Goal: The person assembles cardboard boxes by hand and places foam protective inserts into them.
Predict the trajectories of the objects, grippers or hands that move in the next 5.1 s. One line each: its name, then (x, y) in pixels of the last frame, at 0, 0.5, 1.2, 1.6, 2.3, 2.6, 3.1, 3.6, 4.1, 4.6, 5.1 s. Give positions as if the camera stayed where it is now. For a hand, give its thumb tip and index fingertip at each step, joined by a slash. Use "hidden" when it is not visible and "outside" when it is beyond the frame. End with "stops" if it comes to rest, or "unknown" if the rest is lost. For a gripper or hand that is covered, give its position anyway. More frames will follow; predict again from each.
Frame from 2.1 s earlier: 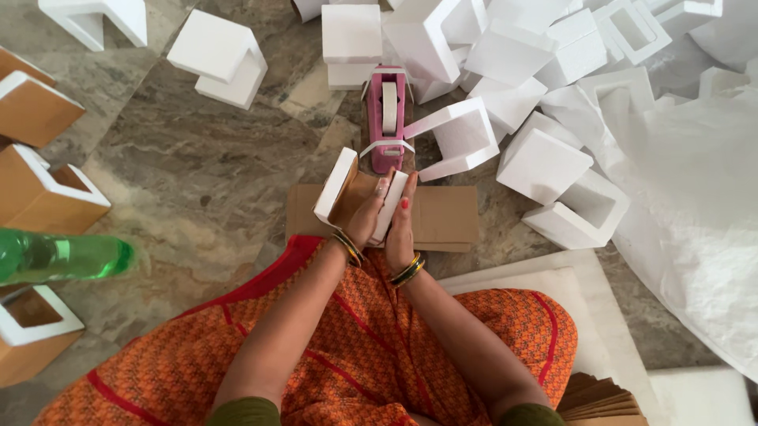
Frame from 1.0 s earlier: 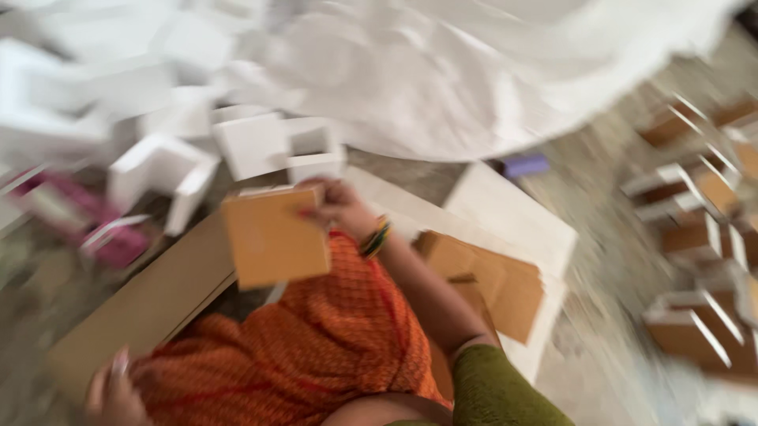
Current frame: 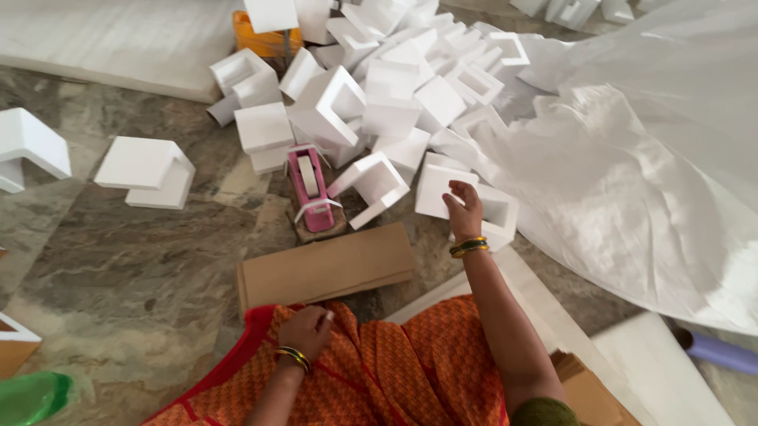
white U-shaped foam insert: (442, 187) (430, 203) (329, 282) (323, 282) (329, 295) (363, 268) (366, 249) (344, 256) (322, 274) stops
long brown cardboard strip: hidden hidden hidden hidden (273, 284) (291, 286) (304, 282) (292, 285) (336, 308) hidden hidden
left hand: (329, 312)/(323, 321) (324, 316)/(321, 319) (271, 298)/(274, 283) (283, 300)/(269, 290) (256, 310)/(235, 298) (253, 305)/(238, 299) (264, 299)/(241, 292) (253, 293)/(255, 280) (322, 289)/(284, 278) (313, 294)/(286, 274) (313, 290)/(285, 272)
right hand: (446, 194)/(452, 182) (434, 235)/(439, 205) (332, 294)/(334, 264) (346, 297)/(350, 252) (354, 278)/(355, 262) (394, 268)/(402, 246) (394, 261)/(405, 232) (373, 267)/(382, 251) (347, 292)/(362, 273) (383, 258)/(401, 243) (400, 264)/(408, 241)

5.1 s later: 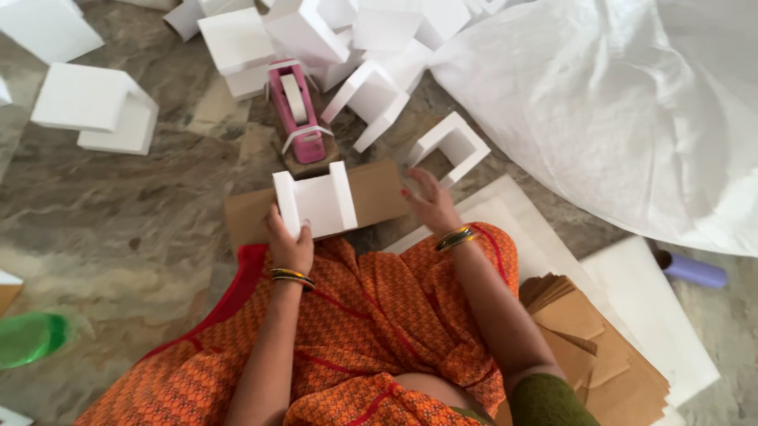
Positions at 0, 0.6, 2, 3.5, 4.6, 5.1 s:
white U-shaped foam insert: (315, 204) (319, 200) (303, 182) (315, 191) stops
white U-shaped foam insert: (367, 104) (379, 102) (399, 59) stops
stack of orange-brown cardboard sheets: (574, 337) (574, 337) (585, 341) (646, 221) (539, 186) (438, 126)
left hand: (307, 220)/(275, 200) (307, 215)/(275, 193) (293, 206)/(270, 184) (303, 209)/(277, 185) stops
right hand: (401, 192)/(410, 168) (379, 157)/(371, 148) (557, 377)/(587, 384) (631, 252)/(676, 219) (523, 205)/(543, 190) (442, 143)/(462, 121)

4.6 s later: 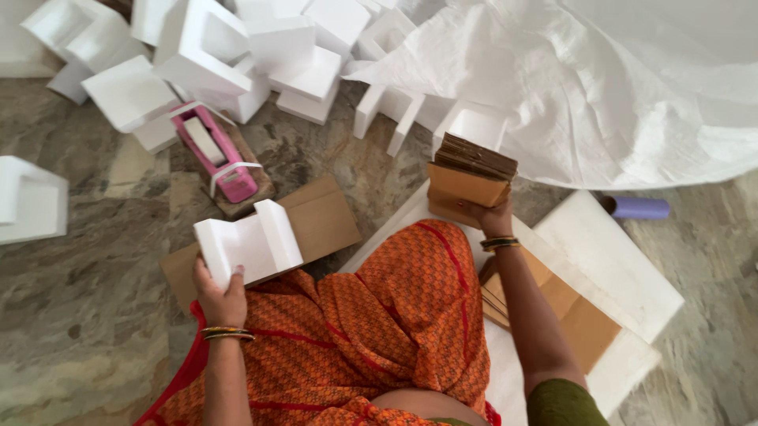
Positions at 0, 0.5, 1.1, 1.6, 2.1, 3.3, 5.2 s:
stack of orange-brown cardboard sheets: (470, 183) (357, 149) (354, 175) stops
right hand: (463, 202)/(478, 183) (367, 164)/(382, 135) (440, 169)/(446, 169) (386, 333)/(391, 336) (374, 422)/outside outside unknown

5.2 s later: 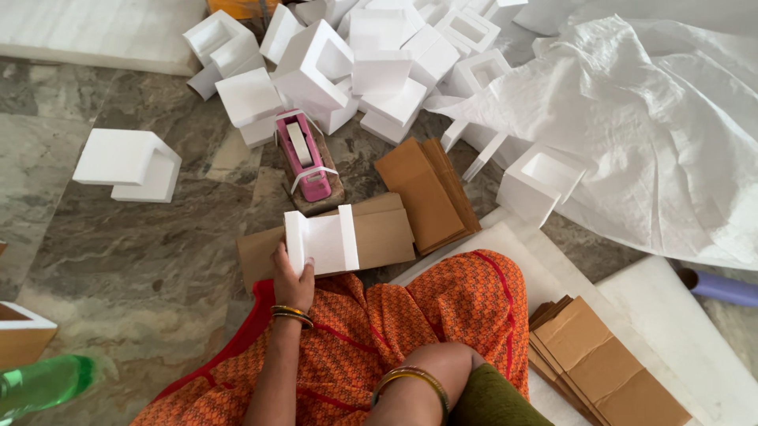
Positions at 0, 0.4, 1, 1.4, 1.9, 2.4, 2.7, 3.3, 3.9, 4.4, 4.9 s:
white U-shaped foam insert: (322, 241) (323, 242) (321, 244) (321, 246) (325, 244) (326, 246) (326, 247) (323, 237) (343, 260) (354, 269) (340, 265)
long brown cardboard strip: (384, 233) (384, 233) (384, 233) (384, 233) (384, 233) (384, 233) (378, 239) (355, 279) (345, 306) (363, 316) (357, 315)
left hand: (309, 259)/(280, 239) (309, 260)/(280, 241) (309, 261)/(280, 242) (310, 262)/(280, 243) (313, 261)/(285, 242) (312, 264)/(282, 245) (312, 266)/(282, 245) (297, 239)/(285, 205) (327, 247)/(339, 224) (332, 255)/(350, 233) (312, 238)/(325, 232)

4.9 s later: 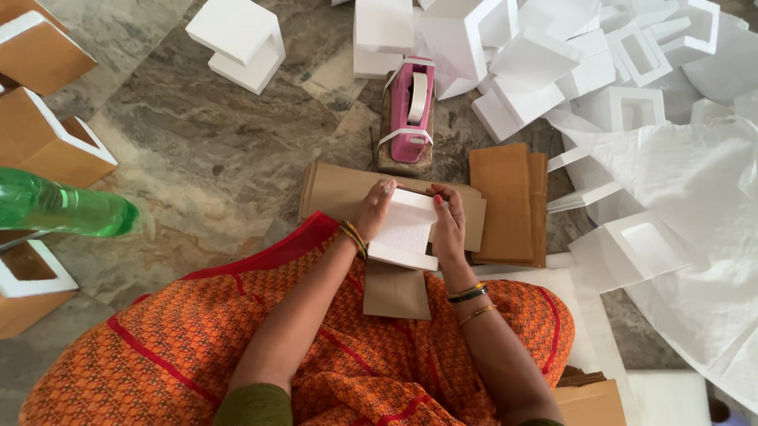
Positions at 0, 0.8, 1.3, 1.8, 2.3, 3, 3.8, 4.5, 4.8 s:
white U-shaped foam insert: (404, 230) (424, 220) (433, 221) (435, 224) (440, 221) (438, 220) (392, 242) stops
long brown cardboard strip: (397, 284) (410, 278) (420, 277) (424, 280) (434, 277) (438, 279) (406, 299) stops
orange-brown creased cardboard sheet: hidden hidden hidden hidden hidden (505, 189) (439, 213) (428, 234) (424, 232)
left hand: (390, 190)/(400, 189) (409, 203)/(427, 175) (410, 205)/(415, 186) (410, 205)/(413, 186) (414, 206)/(415, 184) (414, 207)/(419, 179) (415, 167)/(414, 157) (423, 212)/(385, 151) (415, 216)/(401, 171)
right hand: (438, 197)/(436, 185) (425, 208)/(432, 188) (516, 220)/(543, 204) (509, 215)/(530, 213) (519, 218)/(542, 206) (491, 224)/(529, 183) (474, 209)/(474, 199) (436, 227)/(439, 234) (434, 227)/(434, 237)

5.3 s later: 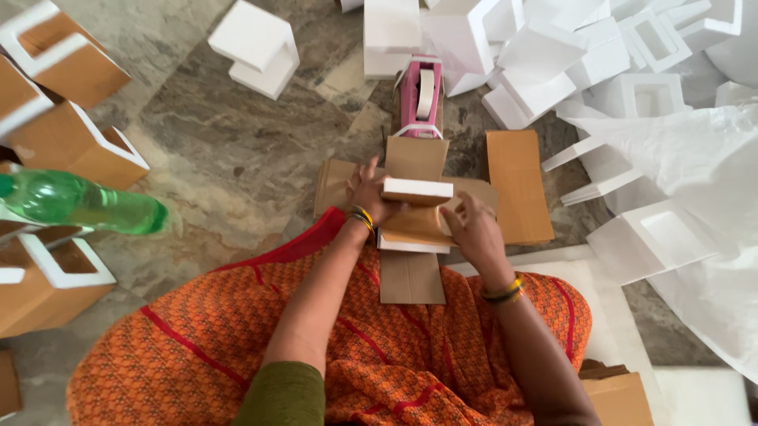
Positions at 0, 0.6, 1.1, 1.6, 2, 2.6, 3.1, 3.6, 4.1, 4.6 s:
white U-shaped foam insert: (417, 215) (414, 226) (419, 216) (420, 198) (418, 186) (409, 183) (404, 182) stops
long brown cardboard strip: (411, 272) (398, 276) (412, 274) (413, 254) (411, 241) (404, 236) (403, 238) stops
orange-brown creased cardboard sheet: (415, 220) (412, 231) (416, 222) (416, 214) (411, 206) (403, 201) stops
left hand: (406, 210)/(397, 186) (408, 211)/(376, 160) (411, 212)/(379, 157) (410, 187)/(400, 166) (403, 158)/(406, 158) (408, 159)/(399, 157) (407, 177)/(404, 159) (407, 167)/(405, 160) (409, 189)/(405, 156) (421, 181)/(407, 162)
right hand: (439, 221)/(448, 212) (399, 267)/(411, 249) (457, 194)/(480, 153) (444, 185)/(467, 149) (436, 187)/(428, 168) (421, 182)/(420, 156) (422, 199)/(432, 149) (432, 127)/(430, 129) (431, 186)/(430, 188) (433, 191)/(429, 187)

